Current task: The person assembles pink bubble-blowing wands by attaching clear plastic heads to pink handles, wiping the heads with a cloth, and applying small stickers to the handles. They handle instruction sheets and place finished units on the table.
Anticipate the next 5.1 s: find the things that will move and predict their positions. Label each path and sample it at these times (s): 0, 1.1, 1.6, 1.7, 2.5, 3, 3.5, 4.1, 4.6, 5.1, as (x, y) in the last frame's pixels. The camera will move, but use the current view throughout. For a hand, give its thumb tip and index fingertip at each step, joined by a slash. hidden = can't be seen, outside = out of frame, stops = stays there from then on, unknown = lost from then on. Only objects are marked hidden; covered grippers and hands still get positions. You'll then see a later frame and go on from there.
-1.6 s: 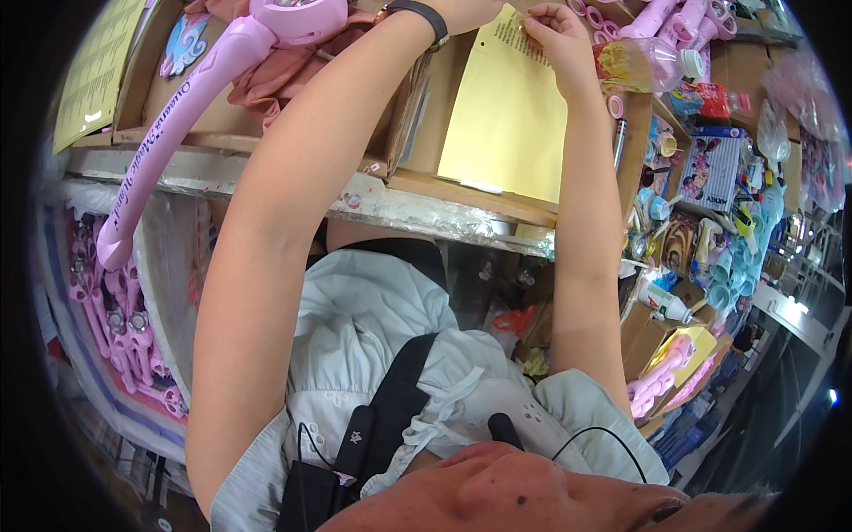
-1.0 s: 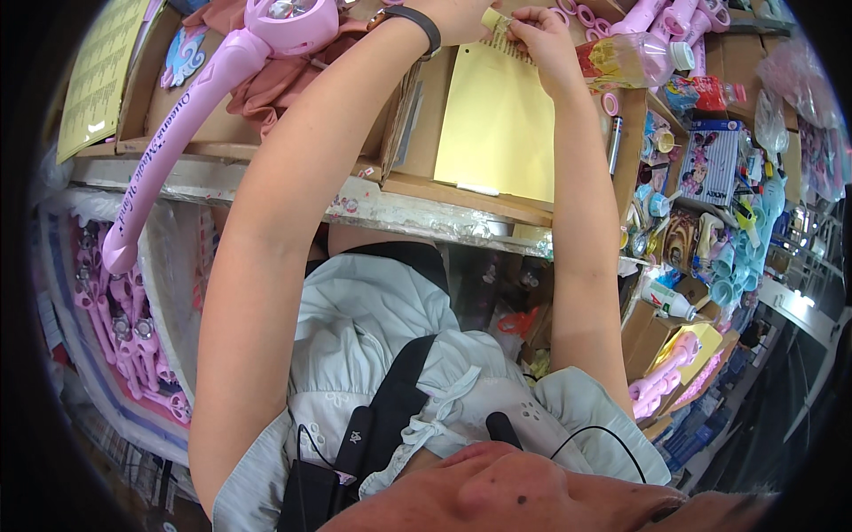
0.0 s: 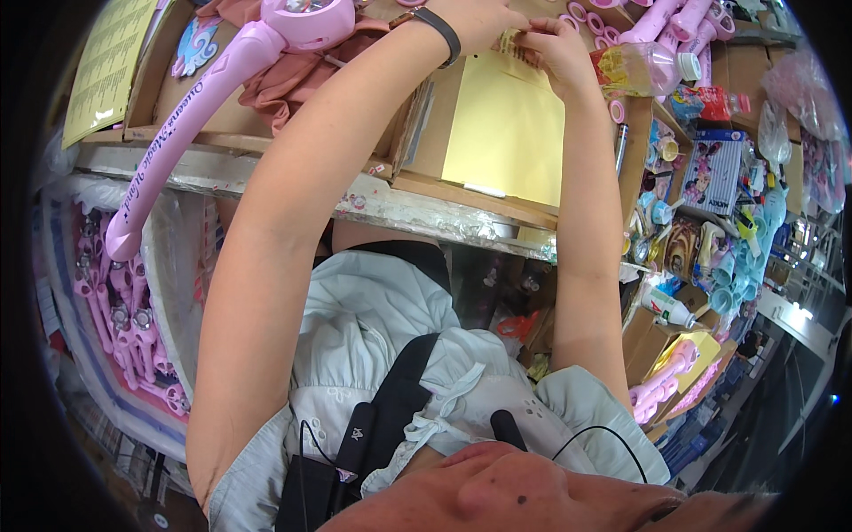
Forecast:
yellow sticker backing sheet: (506, 122) (506, 123) (506, 125) (507, 125) (500, 122) (495, 117) stops
clear printed sticker: hidden (512, 36) (503, 35) (506, 32) (499, 22) (494, 11) (491, 11) (504, 9) outside (501, 3)
left hand: (495, 26)/(511, 27) (490, 54)/(503, 27) (493, 46)/(515, 13) (490, 55)/(516, 12) (492, 8)/outside (495, 2)/outside outside outside outside (479, 22)/(466, 9)
right hand: (516, 35)/(522, 23) (510, 41)/(516, 55) (513, 31)/(513, 42) (514, 28)/(510, 36) (492, 52)/(498, 54) (484, 55)/(488, 55) (481, 51)/(489, 53) (483, 49)/(489, 52) (522, 1)/outside outside/(520, 4)

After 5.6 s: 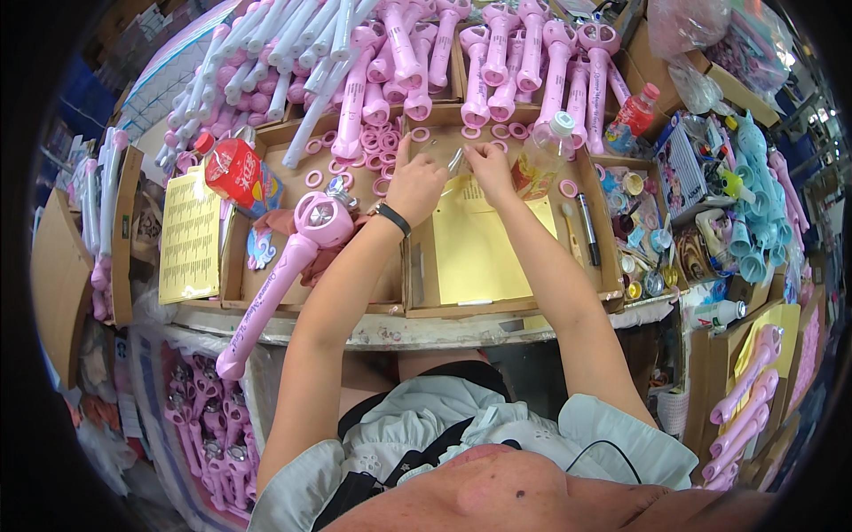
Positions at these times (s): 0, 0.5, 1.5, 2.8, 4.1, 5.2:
yellow sticker backing sheet: (482, 245) (482, 243) (486, 251) (505, 249) (434, 266) (434, 266)
clear printed sticker: (455, 161) (455, 161) (465, 165) (447, 172) (412, 297) (394, 393)
left hand: (438, 178)/(436, 181) (440, 183)/(437, 182) (460, 206)/(458, 207) (503, 227)/(498, 220) (405, 311)/(398, 301) (370, 385)/(331, 368)
right hand: (464, 146)/(465, 154) (462, 144)/(462, 148) (461, 144)/(462, 146) (434, 143)/(436, 146) (419, 272)/(420, 265) (398, 347)/(403, 356)

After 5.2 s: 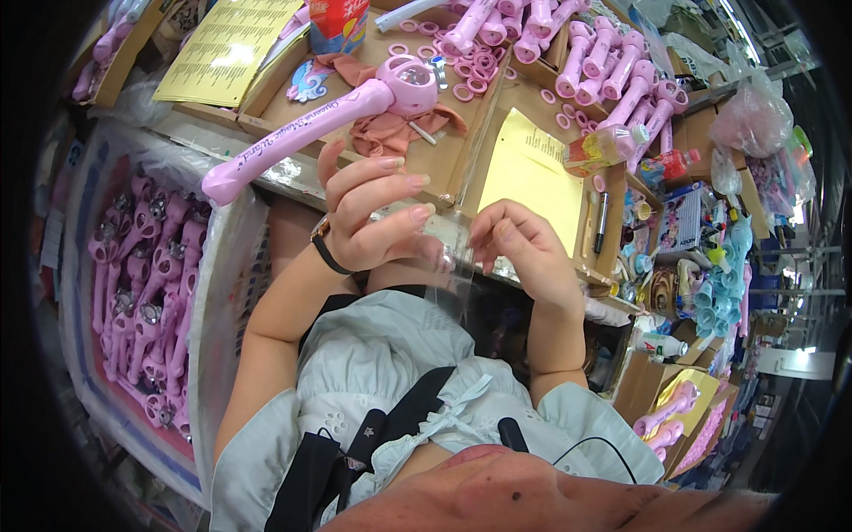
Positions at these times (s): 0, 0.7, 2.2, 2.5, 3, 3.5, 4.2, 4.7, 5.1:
clear printed sticker: (453, 273) (491, 240) (488, 248) (489, 248) (487, 247) (484, 247) (489, 245) (523, 248) (500, 258)
left hand: (442, 251)/(421, 213) (439, 205)/(458, 191) (445, 239)/(433, 245) (443, 242)/(434, 246) (438, 248)/(431, 247) (435, 245)/(428, 245) (433, 243)/(439, 239) (402, 216)/(418, 204) (473, 250)/(474, 246)
right hand: (498, 221)/(473, 238) (520, 226)/(524, 223) (541, 233)/(544, 229) (539, 235)/(544, 229) (529, 243)/(542, 237) (523, 241)/(538, 235) (534, 234)/(541, 230) (571, 226)/(577, 229) (530, 224)/(537, 224)

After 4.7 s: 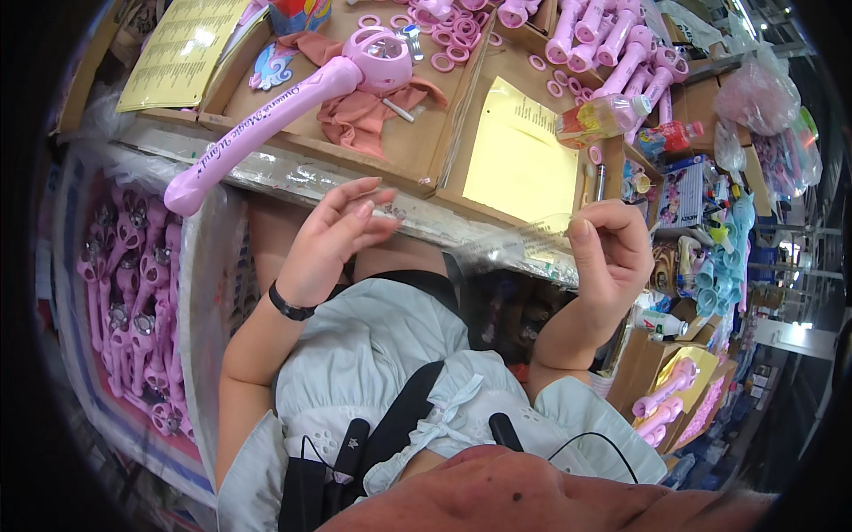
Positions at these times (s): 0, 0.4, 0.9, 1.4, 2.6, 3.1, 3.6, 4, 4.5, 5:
clear printed sticker: (513, 243) (487, 255) (486, 253) (487, 265) (475, 259) (468, 246) (465, 243) (467, 248) (467, 246) (483, 238)
left hand: (375, 210)/(393, 193) (455, 248)/(457, 241) (449, 261)/(446, 256) (442, 281)/(436, 279) (439, 271)/(437, 260) (434, 248)/(431, 244) (432, 244)/(431, 242) (433, 242)/(434, 243) (433, 244)/(435, 243) (450, 230)/(447, 229)
right hand: (568, 218)/(575, 221) (520, 214)/(529, 213) (516, 223)/(521, 224) (520, 240)/(523, 235) (504, 227)/(507, 225) (495, 226)/(501, 223) (494, 224)/(501, 220) (502, 228)/(512, 222) (504, 221)/(507, 215) (541, 214)/(547, 196)

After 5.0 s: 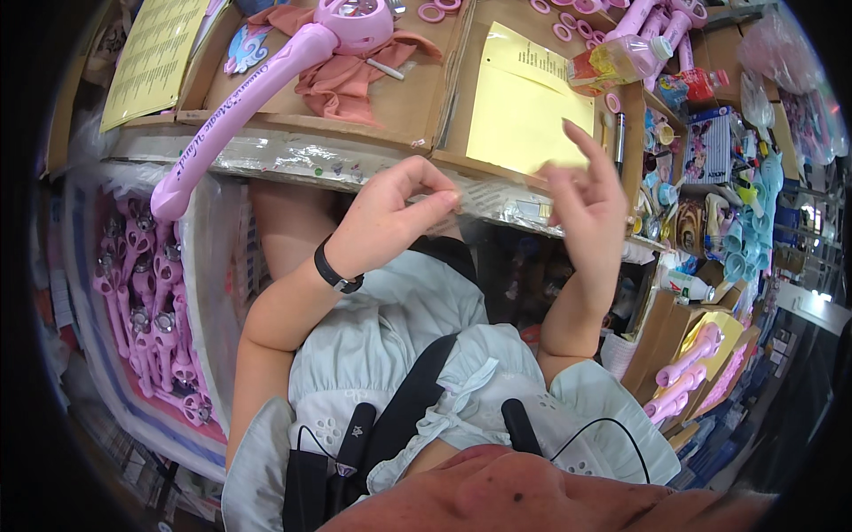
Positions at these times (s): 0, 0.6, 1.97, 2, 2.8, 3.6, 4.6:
clear printed sticker: (487, 202) (461, 181) (480, 154) stops
small blade with yellowish handle: (530, 210) (538, 216) (479, 179) (479, 180) (472, 172) (471, 172) (543, 171)
left hand: (449, 196)/(447, 195) (435, 176)/(439, 175) (438, 161)/(434, 152) stops
right hand: (553, 172)/(560, 151) (527, 235)/(535, 207) (479, 188)/(484, 164) (478, 187)/(483, 164) (478, 182)/(478, 161) (476, 184)/(474, 163) (533, 194)/(546, 174)

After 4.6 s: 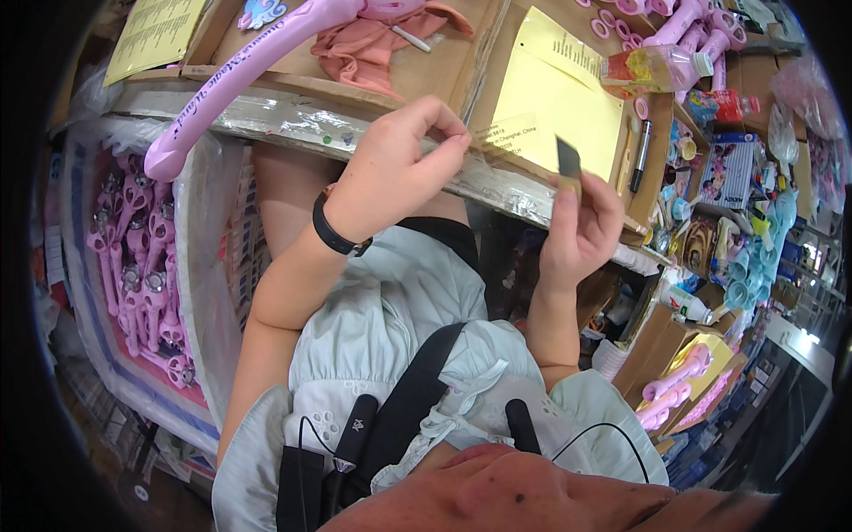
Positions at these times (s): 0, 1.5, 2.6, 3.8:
clear printed sticker: (503, 137) (510, 179) (516, 178) (592, 73)
small blade with yellowish handle: (570, 170) hidden hidden (541, 194)
left hand: (461, 141)/(454, 136) (474, 178)/(466, 170) (476, 177)/(468, 169) (435, 136)/(484, 142)
right hand: (554, 192)/(571, 174) (548, 159)/(549, 155) (559, 157)/(555, 151) (566, 150)/(607, 106)

